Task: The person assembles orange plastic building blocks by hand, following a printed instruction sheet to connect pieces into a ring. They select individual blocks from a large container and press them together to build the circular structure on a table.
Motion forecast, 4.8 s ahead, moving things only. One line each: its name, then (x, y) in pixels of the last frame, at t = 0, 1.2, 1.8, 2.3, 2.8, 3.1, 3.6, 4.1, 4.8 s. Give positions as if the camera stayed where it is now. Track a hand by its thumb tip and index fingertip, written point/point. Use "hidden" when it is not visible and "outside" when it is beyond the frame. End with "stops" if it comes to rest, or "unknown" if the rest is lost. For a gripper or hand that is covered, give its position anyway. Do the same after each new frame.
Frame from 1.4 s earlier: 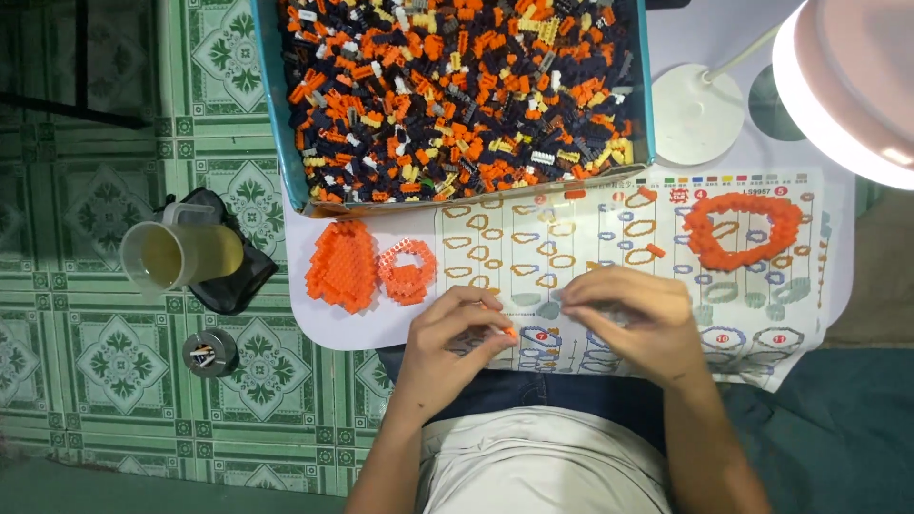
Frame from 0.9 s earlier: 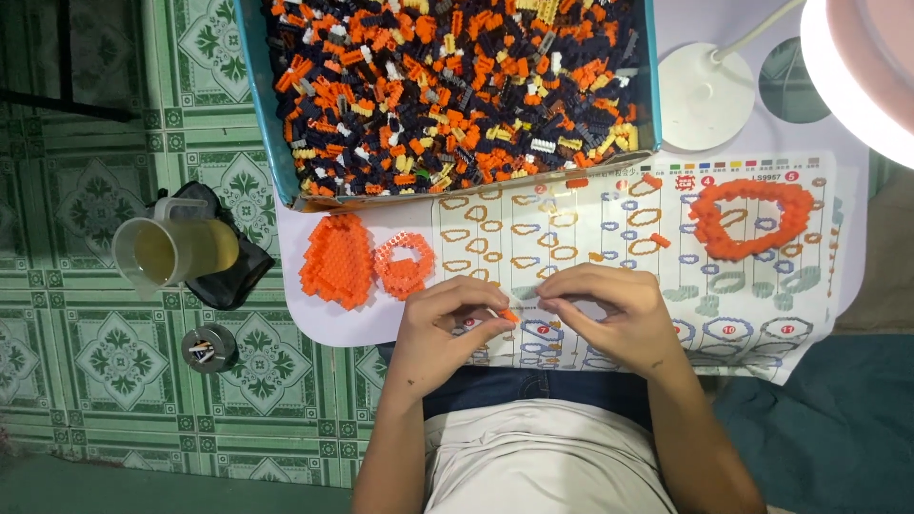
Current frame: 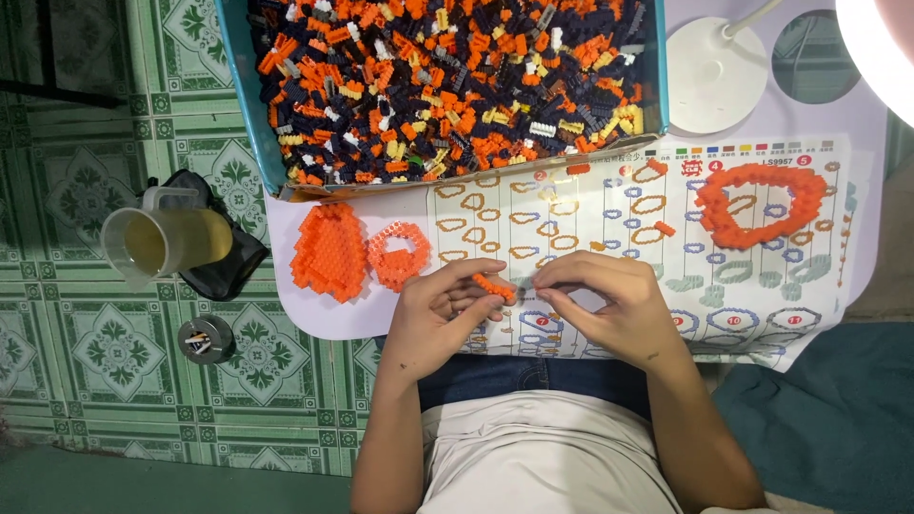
curved strip of orange blocks: (494, 288) (483, 299) (484, 301) (484, 300) (480, 300) (482, 302) (484, 298) (480, 292) (468, 299)
left hand: (497, 304)/(501, 269) (495, 318)/(493, 293) (497, 322)/(493, 300) (497, 319)/(493, 297) (496, 319)/(493, 295) (497, 322)/(493, 300) (496, 318)/(494, 297) (494, 310)/(493, 289) (496, 306)/(486, 293)
right hand: (545, 292)/(538, 285) (530, 307)/(520, 304) (520, 310)/(513, 308) (518, 308)/(505, 307) (516, 311)/(505, 314) (513, 308)/(505, 314) (519, 313)/(506, 309) (527, 291)/(516, 284) (583, 184)/(581, 176)

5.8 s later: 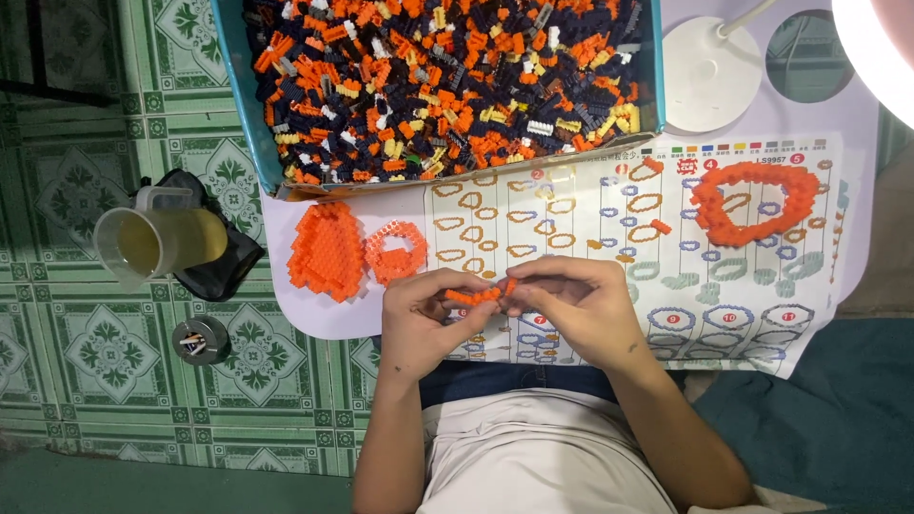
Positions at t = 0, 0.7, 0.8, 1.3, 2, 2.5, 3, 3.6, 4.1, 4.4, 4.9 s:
curved strip of orange blocks: (474, 296) (478, 297) (479, 298) (482, 299) (485, 301) (485, 303) (486, 300) (487, 300) (487, 298) (481, 296) (492, 268)
left hand: (498, 307)/(488, 285) (492, 306)/(489, 292) (493, 305)/(491, 291) (497, 304)/(492, 290) (499, 311)/(495, 299) (501, 311)/(497, 297) (501, 314)/(498, 298) (500, 312)/(495, 297) (499, 312)/(492, 290) (492, 307)/(491, 291) (499, 285)/(499, 250)
right hand: (521, 298)/(512, 279) (513, 299)/(507, 279) (513, 299)/(507, 279) (511, 301)/(509, 280) (512, 304)/(515, 285) (513, 306)/(515, 288) (514, 304)/(509, 287) (516, 302)/(510, 289) (517, 303)/(511, 290) (590, 230)/(583, 233) (668, 155)/(672, 135)

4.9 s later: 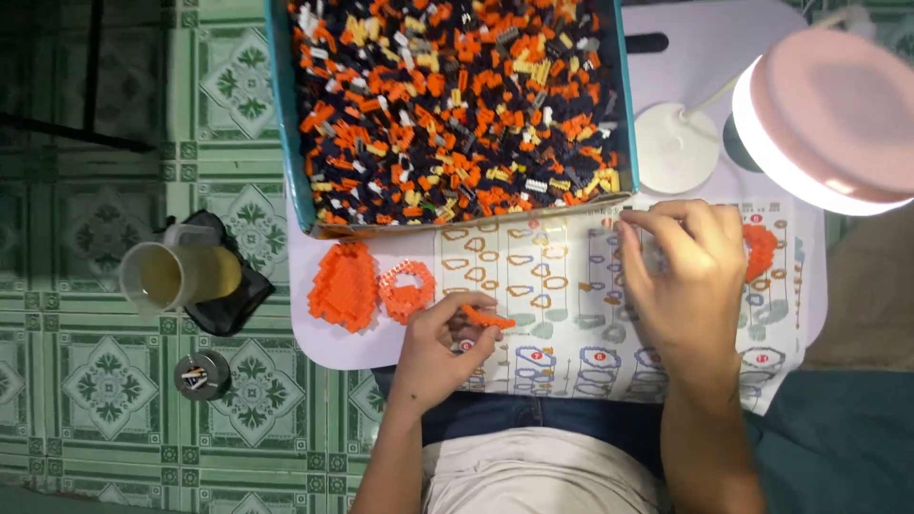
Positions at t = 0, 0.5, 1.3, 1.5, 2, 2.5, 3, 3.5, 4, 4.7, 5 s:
curved strip of orange blocks: (487, 318) (489, 319) (502, 334) stops
left hand: (492, 338)/(492, 306) (494, 331)/(477, 277) (379, 203)/(387, 197) (346, 176)/(357, 178) (536, 308)/(539, 295) (414, 233)/(411, 236) (403, 199)/(404, 181) (399, 158)/(407, 146) (381, 105)/(403, 111) (378, 143)/(388, 117) (435, 178)/(439, 164)
right hand: (624, 231)/(625, 217) (461, 193)/(435, 173) (427, 185)/(422, 177) (481, 156)/(457, 156) (582, 299)/(576, 295) (554, 281)/(560, 265) (458, 196)/(436, 149) (433, 160)/(424, 150) (437, 86)/(433, 113) (463, 101)/(452, 125) (470, 161)/(459, 144)

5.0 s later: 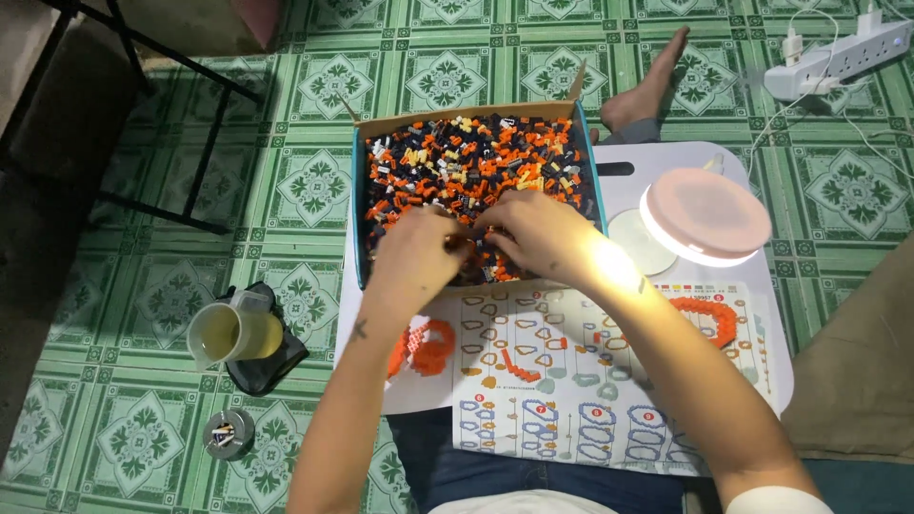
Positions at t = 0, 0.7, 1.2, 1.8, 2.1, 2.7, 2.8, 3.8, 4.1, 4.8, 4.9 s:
curved strip of orange blocks: (517, 370) (519, 385) (520, 393) (515, 398) (509, 418) (496, 439) (495, 435) (509, 437) stops
left hand: (465, 249)/(469, 241) (540, 423)/(550, 410) (532, 414)/(534, 396) (534, 412)/(530, 397) (529, 433)/(526, 416) (517, 449)/(514, 431) (518, 445)/(516, 427) (534, 459)/(530, 437) (531, 462)/(528, 438) (528, 453)/(524, 438) (528, 453)/(524, 439)
right hand: (493, 236)/(485, 225) (561, 434)/(554, 407) (577, 430)/(575, 418) (592, 412)/(581, 402) (591, 412)/(587, 396) (575, 425)/(573, 415) (571, 425)/(568, 413) (546, 435)/(542, 435) (545, 436)/(544, 436) (544, 436)/(540, 441) (544, 439)/(540, 442)

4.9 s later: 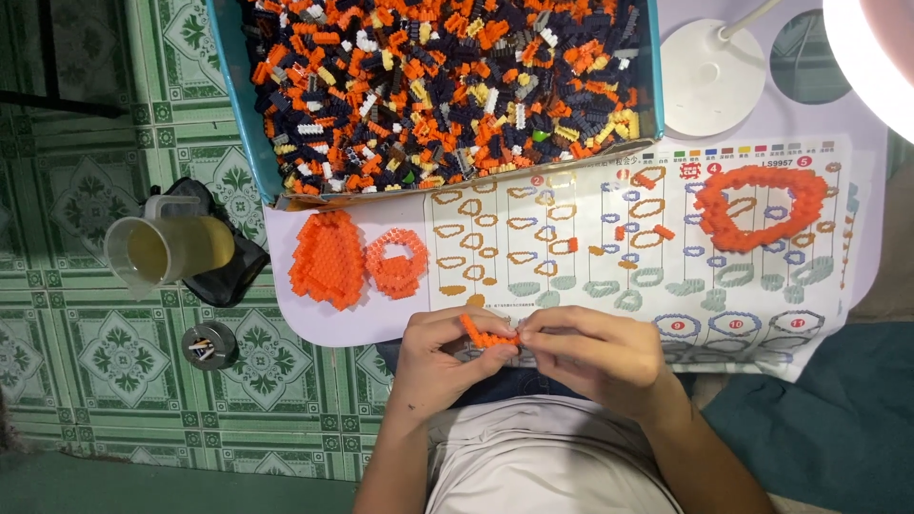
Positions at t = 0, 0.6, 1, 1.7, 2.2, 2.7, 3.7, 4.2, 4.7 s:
curved strip of orange blocks: (487, 337) (488, 341) (501, 350) (478, 306) (476, 295) (475, 290) (480, 290) stops
small orange block: (571, 246) (571, 246) (571, 246) hidden hidden (512, 276) stops
left hand: (512, 351)/(507, 333) (515, 358)/(511, 340) (526, 359)/(524, 338) (503, 317)/(499, 297) (504, 304)/(500, 286) (506, 294)/(500, 277) (508, 294)/(502, 278) (507, 290)/(500, 273) (507, 294)/(500, 283)
right hand: (530, 338)/(526, 348) (539, 361)/(535, 346) (548, 361)/(544, 345) (569, 262)/(564, 253) (544, 280)/(530, 271) (526, 277)/(513, 268) (521, 275)/(511, 270) (520, 285)/(511, 268) (520, 290)/(513, 272)

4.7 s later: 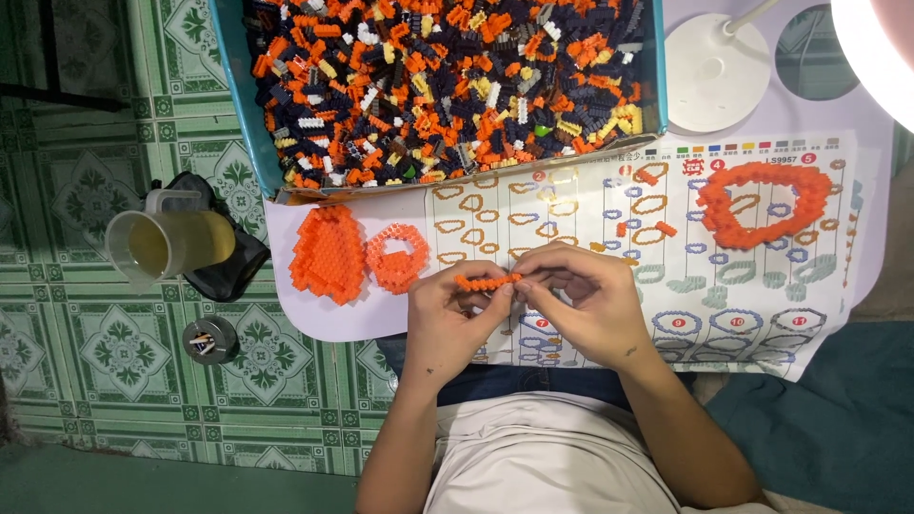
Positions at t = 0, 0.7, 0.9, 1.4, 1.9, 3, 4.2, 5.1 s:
left hand: (510, 291)/(503, 280) (514, 299)/(507, 288) (512, 297)/(504, 289) (510, 298)/(501, 289) (512, 297)/(505, 285) (504, 305)/(492, 294) (508, 301)/(504, 281) (521, 282)/(516, 256)
right hand: (523, 287)/(516, 269) (524, 293)/(515, 273) (524, 290)/(517, 263) (523, 289)/(513, 270) (525, 287)/(514, 270) (610, 245)/(617, 219) (614, 255)/(604, 234) (504, 113)/(487, 92)

